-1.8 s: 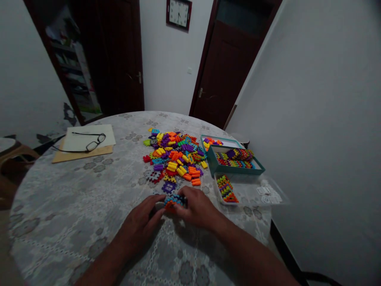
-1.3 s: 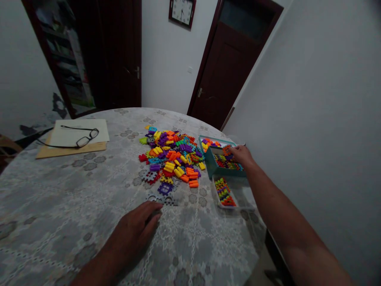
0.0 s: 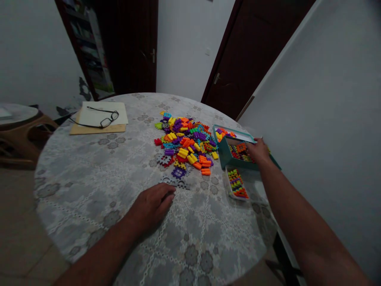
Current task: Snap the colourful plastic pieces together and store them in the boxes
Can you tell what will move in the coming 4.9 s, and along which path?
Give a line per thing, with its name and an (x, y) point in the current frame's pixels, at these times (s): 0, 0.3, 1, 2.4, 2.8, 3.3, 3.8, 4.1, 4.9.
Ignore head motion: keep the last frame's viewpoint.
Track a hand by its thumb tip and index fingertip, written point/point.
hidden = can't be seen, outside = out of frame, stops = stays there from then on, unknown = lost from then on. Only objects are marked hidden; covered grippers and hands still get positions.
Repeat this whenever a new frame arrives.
small stack of grey square pieces: (174, 183) (174, 183) (168, 183) (173, 182) (170, 183) (170, 182) (175, 190) stops
left hand: (171, 196)/(175, 194) (168, 191)/(173, 190) (165, 185)/(166, 176) (167, 187)/(170, 174) (166, 186)/(168, 173) (165, 187)/(170, 174) (171, 192)/(176, 183) (171, 197)/(177, 186) (168, 194)/(175, 185)

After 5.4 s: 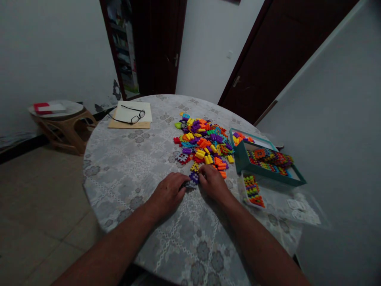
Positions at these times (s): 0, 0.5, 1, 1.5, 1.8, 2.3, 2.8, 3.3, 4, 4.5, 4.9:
small stack of grey square pieces: (190, 185) (190, 184) (189, 187) (190, 187) (189, 188) (189, 185) (274, 182) (265, 185) stops
yellow square piece: (196, 168) (191, 176) (193, 182) (190, 182) (190, 182) hidden hidden hidden hidden hidden hidden
left hand: (183, 188)/(192, 182) (183, 188)/(188, 174) (182, 187)/(188, 181) (183, 188)/(188, 180) (186, 189)/(190, 184) (187, 188)/(185, 177) (186, 185)/(184, 178) (186, 184)/(183, 179) (187, 185)/(184, 181) (195, 183)/(195, 173) (192, 176)/(193, 167)
right hand: (202, 175)/(199, 175) (201, 182)/(199, 182) (201, 186)/(200, 187) (198, 187)/(193, 189) (195, 192)/(190, 183) (191, 190)/(192, 186) (279, 187)/(275, 183) (270, 189)/(266, 183) (276, 189)/(274, 184) (221, 196)/(218, 187) (215, 175)/(214, 167)

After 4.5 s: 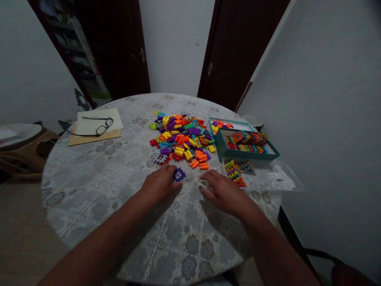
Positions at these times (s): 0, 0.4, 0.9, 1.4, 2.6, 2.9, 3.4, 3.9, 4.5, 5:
purple square piece: (179, 175) (175, 172) stops
bunch of orange tube pieces: (202, 162) (198, 159) (202, 164) (201, 165) (192, 167) (191, 169) (193, 172) (190, 175) (228, 119) (224, 125)
left hand: (178, 183)/(176, 173) (174, 177)/(174, 167) (171, 175)/(172, 164) stops
right hand: (203, 189)/(199, 181) (196, 169)/(194, 162) (202, 169)/(204, 157) (202, 168)/(201, 161) (190, 169)/(189, 167) (190, 172)/(189, 167) (191, 174)/(190, 168) (190, 177)/(188, 174) (225, 123)/(226, 121) (227, 114)/(228, 113)

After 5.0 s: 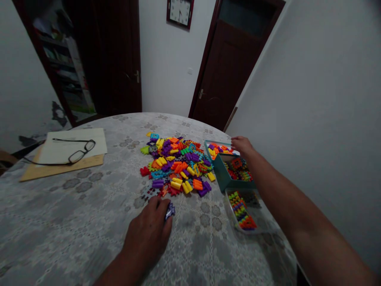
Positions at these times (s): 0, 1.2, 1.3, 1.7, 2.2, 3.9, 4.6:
bunch of yellow and orange tube pieces: (183, 185) (181, 189) (181, 190) (177, 193) (177, 201) (235, 149) (234, 154)
left hand: (167, 216)/(170, 203) (167, 217)/(171, 203) (167, 217)/(171, 203) (168, 217)/(173, 202) (169, 216)/(171, 205) (165, 215)/(171, 194) (169, 221)/(180, 196)
right hand: (228, 139)/(228, 138) (183, 200)/(182, 195) (182, 201)/(181, 198) (183, 205)/(177, 187) (180, 207)/(176, 190) (227, 144)/(230, 140) (184, 213)/(179, 202)

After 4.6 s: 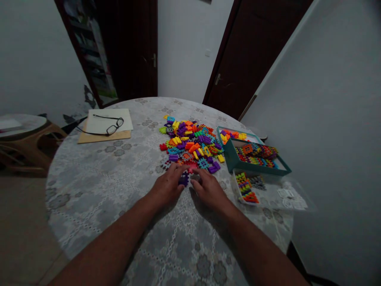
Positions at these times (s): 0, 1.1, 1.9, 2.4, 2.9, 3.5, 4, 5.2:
purple square piece: (183, 180) (189, 183) (194, 181) (185, 175) (176, 169) (188, 181) (189, 183) (191, 184)
grey square piece: (167, 165) hidden (181, 174) (181, 173) (175, 167) (187, 179) (189, 181) (190, 182)
red square frame piece: hidden hidden (188, 190) (188, 190) (187, 189) (194, 178) stops
teal square piece: (203, 164) (203, 164) (203, 164) (203, 164) (203, 164) (203, 164) (203, 164) (194, 175)
left hand: (181, 186)/(190, 169) (178, 185)/(181, 177) (180, 171)/(183, 175) (183, 176)/(186, 172) (176, 170)/(177, 166) (183, 183)/(187, 178) (184, 183)/(191, 173) (186, 187)/(190, 181)
right hand: (193, 181)/(189, 173) (193, 185)/(187, 186) (196, 182)/(194, 177) (194, 182)/(193, 174) (187, 198)/(190, 188) (201, 181)/(199, 185) (196, 183)/(190, 184) (203, 179)/(197, 175)

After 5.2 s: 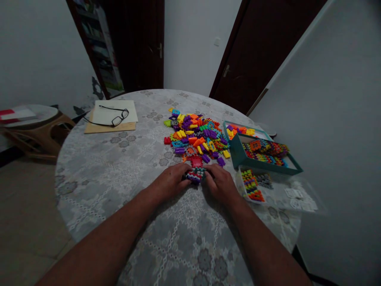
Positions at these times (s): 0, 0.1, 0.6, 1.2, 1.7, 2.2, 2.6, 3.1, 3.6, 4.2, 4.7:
red square piece: (196, 161) (196, 161) (196, 162) (199, 171) (197, 170) (198, 171) (202, 168) (196, 170) (193, 172) stops
left hand: (189, 181)/(193, 175) (189, 182)/(194, 174) (189, 182)/(191, 178) (189, 182)/(191, 178) (189, 181)/(192, 177) (188, 181)/(191, 177) (190, 181)/(192, 177) (189, 179)/(195, 172) (189, 180)/(196, 168) (189, 183)/(191, 178) (189, 180)/(192, 174)
right hand: (207, 174)/(201, 169) (204, 176)/(198, 172) (205, 170)/(198, 164) (205, 173)/(199, 173) (204, 184)/(194, 176) (201, 182)/(195, 180) (207, 172)/(202, 168) (205, 172)/(201, 171) (202, 176)/(198, 175) (198, 162)/(192, 156) (201, 162)/(199, 161)

